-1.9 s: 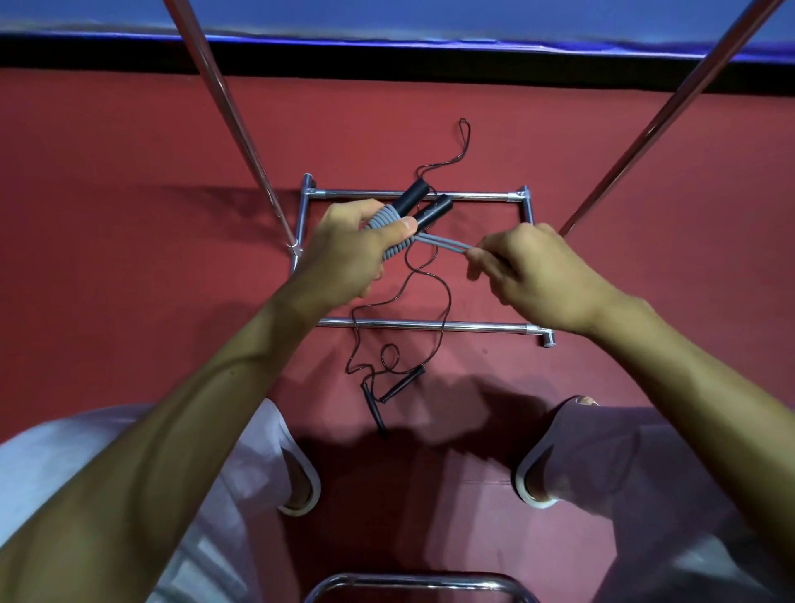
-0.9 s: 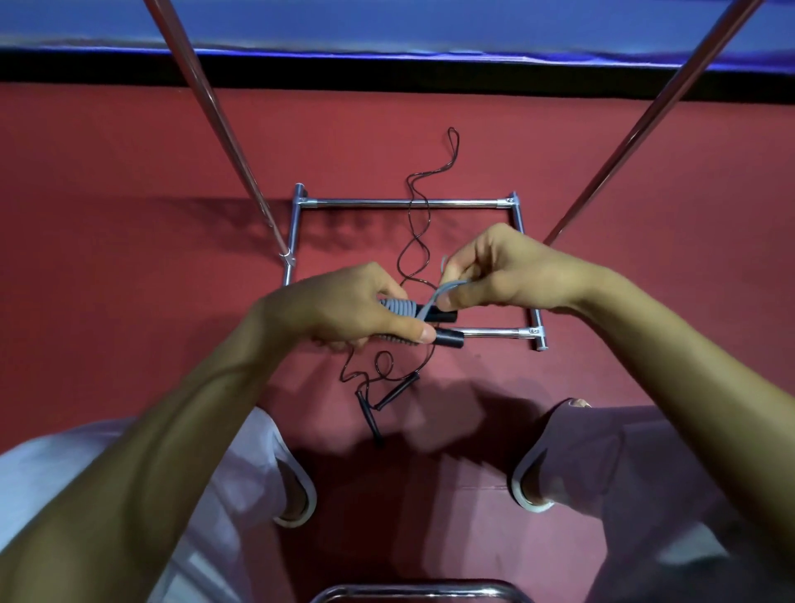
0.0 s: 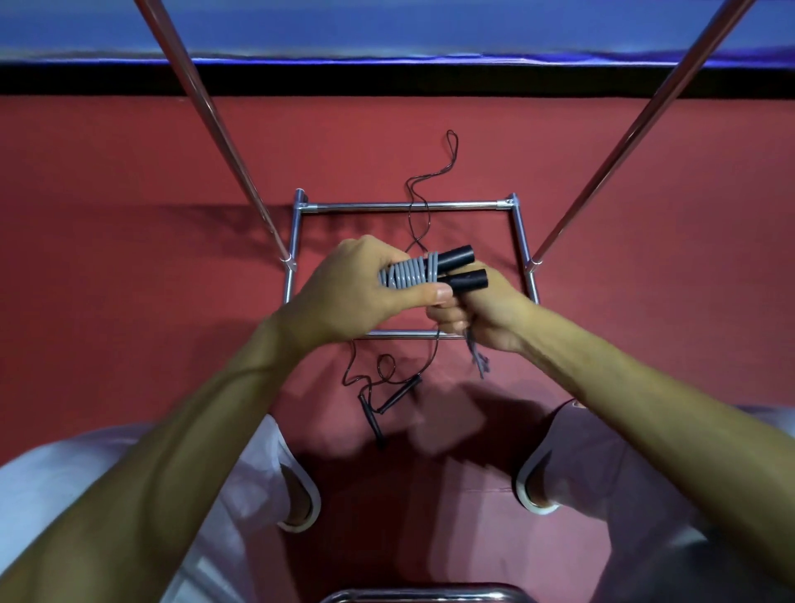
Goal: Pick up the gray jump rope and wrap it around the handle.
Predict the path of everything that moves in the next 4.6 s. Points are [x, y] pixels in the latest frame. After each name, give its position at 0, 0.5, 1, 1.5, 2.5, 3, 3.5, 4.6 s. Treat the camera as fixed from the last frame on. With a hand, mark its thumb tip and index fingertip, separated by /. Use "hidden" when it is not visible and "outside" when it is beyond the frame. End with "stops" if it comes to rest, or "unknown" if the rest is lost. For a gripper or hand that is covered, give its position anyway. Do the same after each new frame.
gray jump rope with black handles: [407, 274] [408, 273] [413, 275] [385, 245] [383, 269] [391, 262] [405, 294] [411, 319]
left hand: [450, 291]/[384, 297] [452, 287]/[437, 255] [452, 277]/[444, 248] [403, 224]/[400, 236] [404, 231]/[401, 253] [421, 244]/[405, 226] [439, 318]/[413, 287] [454, 330]/[410, 345]
right hand: [438, 290]/[440, 287] [445, 310]/[466, 299] [444, 302]/[470, 302] [448, 252]/[453, 267] [449, 270]/[448, 263] [452, 266]/[466, 295] [459, 275]/[460, 302] [462, 286]/[458, 295]

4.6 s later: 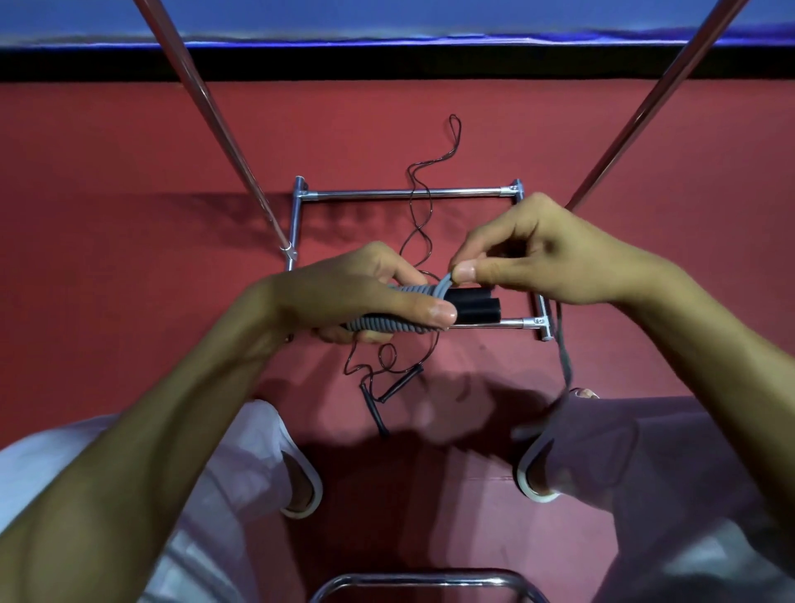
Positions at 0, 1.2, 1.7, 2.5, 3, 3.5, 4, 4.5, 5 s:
gray jump rope with black handles: [407, 307] [416, 281] [380, 246] [376, 249] [388, 247] [399, 265] [398, 278] [412, 307] [418, 284]
left hand: [451, 318]/[406, 334] [459, 286]/[448, 242] [404, 196]/[401, 241] [398, 200]/[399, 231] [418, 219]/[409, 220] [433, 277]/[410, 261] [434, 296]/[387, 281] [460, 330]/[391, 328] [465, 298]/[412, 314]
right hand: [460, 273]/[456, 282] [467, 288]/[462, 291] [462, 239]/[466, 226] [451, 268]/[448, 249] [443, 241]/[451, 267] [450, 256]/[458, 292] [422, 281]/[443, 314] [460, 284]/[459, 272] [444, 249]/[472, 287]

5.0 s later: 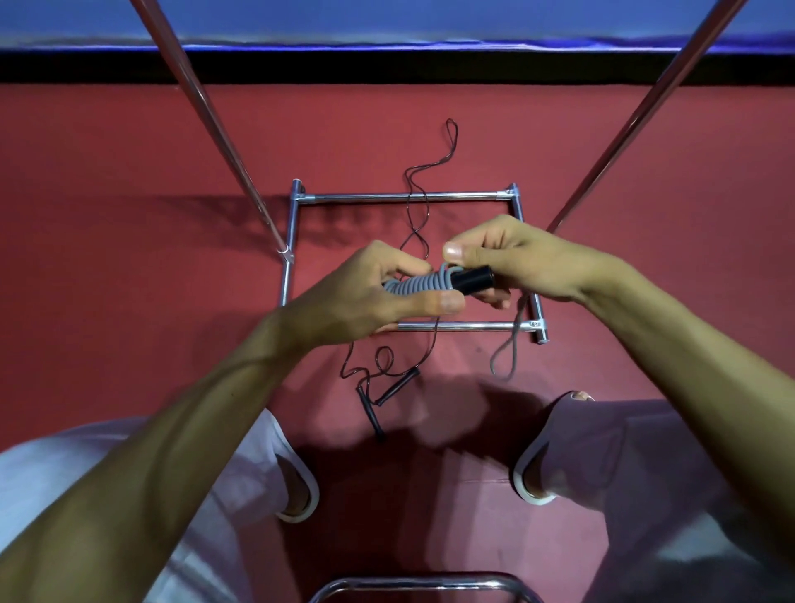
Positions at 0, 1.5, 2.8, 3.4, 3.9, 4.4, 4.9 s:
gray jump rope with black handles: [419, 286] [383, 246] [415, 277] [406, 363] [422, 310] [431, 272] [428, 278]
left hand: [465, 299]/[412, 315] [401, 197]/[400, 248] [448, 284]/[427, 253] [450, 367]/[402, 373] [432, 351]/[434, 355] [462, 282]/[444, 302] [452, 286]/[465, 224]
right hand: [444, 251]/[472, 289] [473, 240]/[476, 227] [455, 265]/[471, 288] [448, 358]/[448, 351] [451, 254]/[482, 290] [449, 221]/[490, 267] [473, 285]/[464, 283]

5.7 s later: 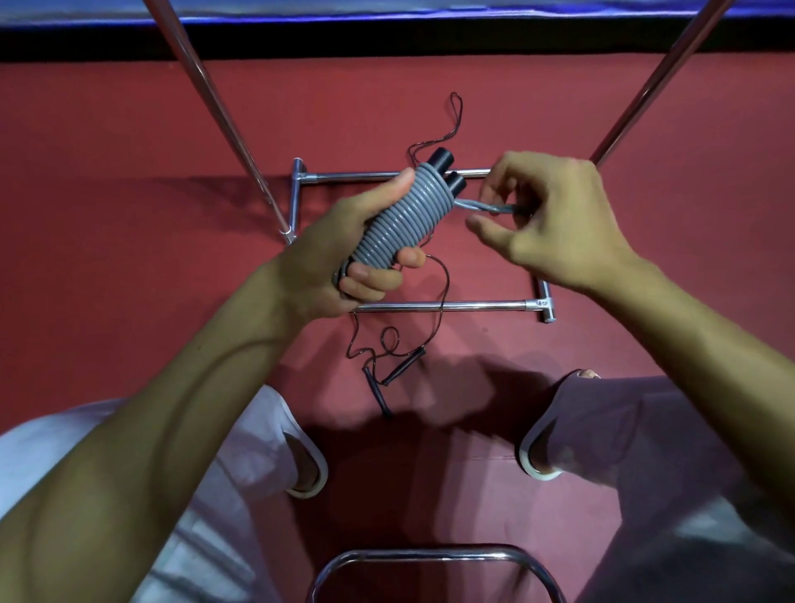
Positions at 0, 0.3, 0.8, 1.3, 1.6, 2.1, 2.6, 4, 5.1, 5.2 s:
gray jump rope with black handles: [401, 221] [396, 210] [396, 220] [416, 226] [416, 245] [413, 225] [415, 227] [363, 223] [385, 218] [380, 222]
left hand: [416, 178]/[433, 225] [402, 166]/[423, 219] [415, 177]/[421, 216] [441, 213]/[439, 202] [446, 242]/[441, 214] [420, 194]/[433, 216] [414, 185]/[447, 221] [350, 184]/[406, 208] [398, 188]/[402, 217] [392, 190]/[392, 216]
right hand: [476, 219]/[494, 207] [475, 202]/[474, 218] [459, 223]/[465, 236] [458, 234]/[458, 258] [459, 245]/[447, 265] [457, 198]/[439, 226] [419, 226]/[447, 247] [390, 272]/[375, 249] [408, 267]/[392, 235] [403, 269]/[380, 223]

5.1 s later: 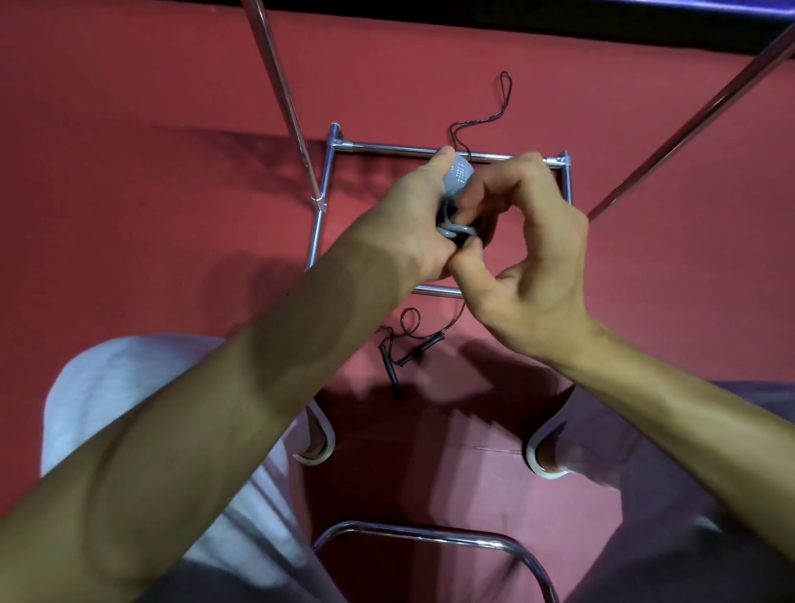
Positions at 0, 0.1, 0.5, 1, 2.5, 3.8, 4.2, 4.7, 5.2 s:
gray jump rope with black handles: [455, 193] [449, 197] [447, 197] [452, 201] [430, 214] [443, 281] [455, 284] [486, 234] [401, 322]
left hand: [467, 163]/[470, 194] [460, 164]/[463, 192] [452, 156]/[463, 197] [468, 165]/[464, 198] [409, 191]/[435, 204] [524, 226]/[509, 225] [538, 164]/[544, 239] [519, 227]/[488, 233] [493, 270]/[478, 292]
right hand: [475, 248]/[467, 212] [469, 249]/[455, 197] [461, 243]/[460, 229] [469, 248]/[470, 241] [467, 257]/[467, 249] [547, 193]/[547, 199] [545, 175]/[583, 231] [550, 199]/[584, 211] [512, 211]/[527, 281]

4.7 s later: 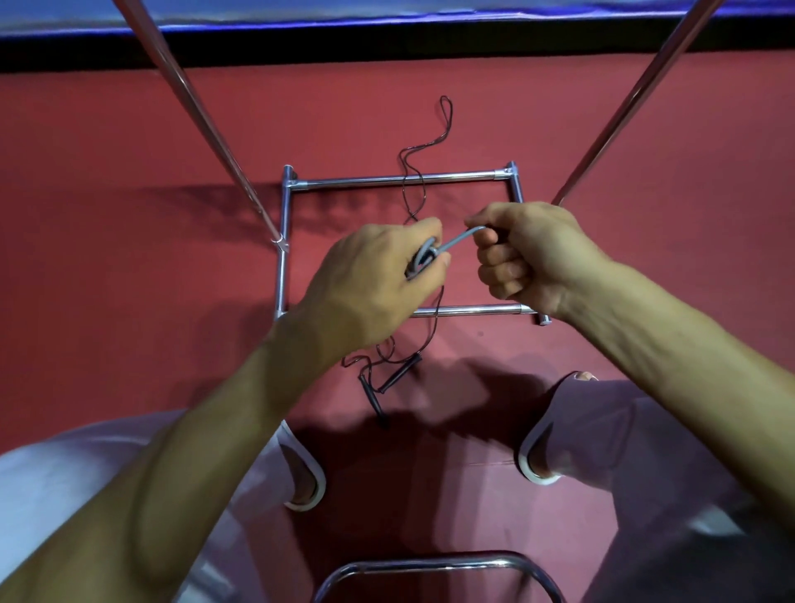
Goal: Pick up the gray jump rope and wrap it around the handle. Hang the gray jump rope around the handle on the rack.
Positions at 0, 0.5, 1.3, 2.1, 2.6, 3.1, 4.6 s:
gray jump rope with black handles: [415, 266] [341, 365] [319, 360] [482, 243] outside hidden hidden
left hand: [443, 256]/[415, 265] [425, 301]/[410, 324] [409, 330]/[391, 350] [520, 106]/[529, 115] unknown
right hand: [471, 224]/[499, 234] [435, 241]/[461, 305] [440, 295]/[514, 315] [562, 119]/[536, 91] unknown

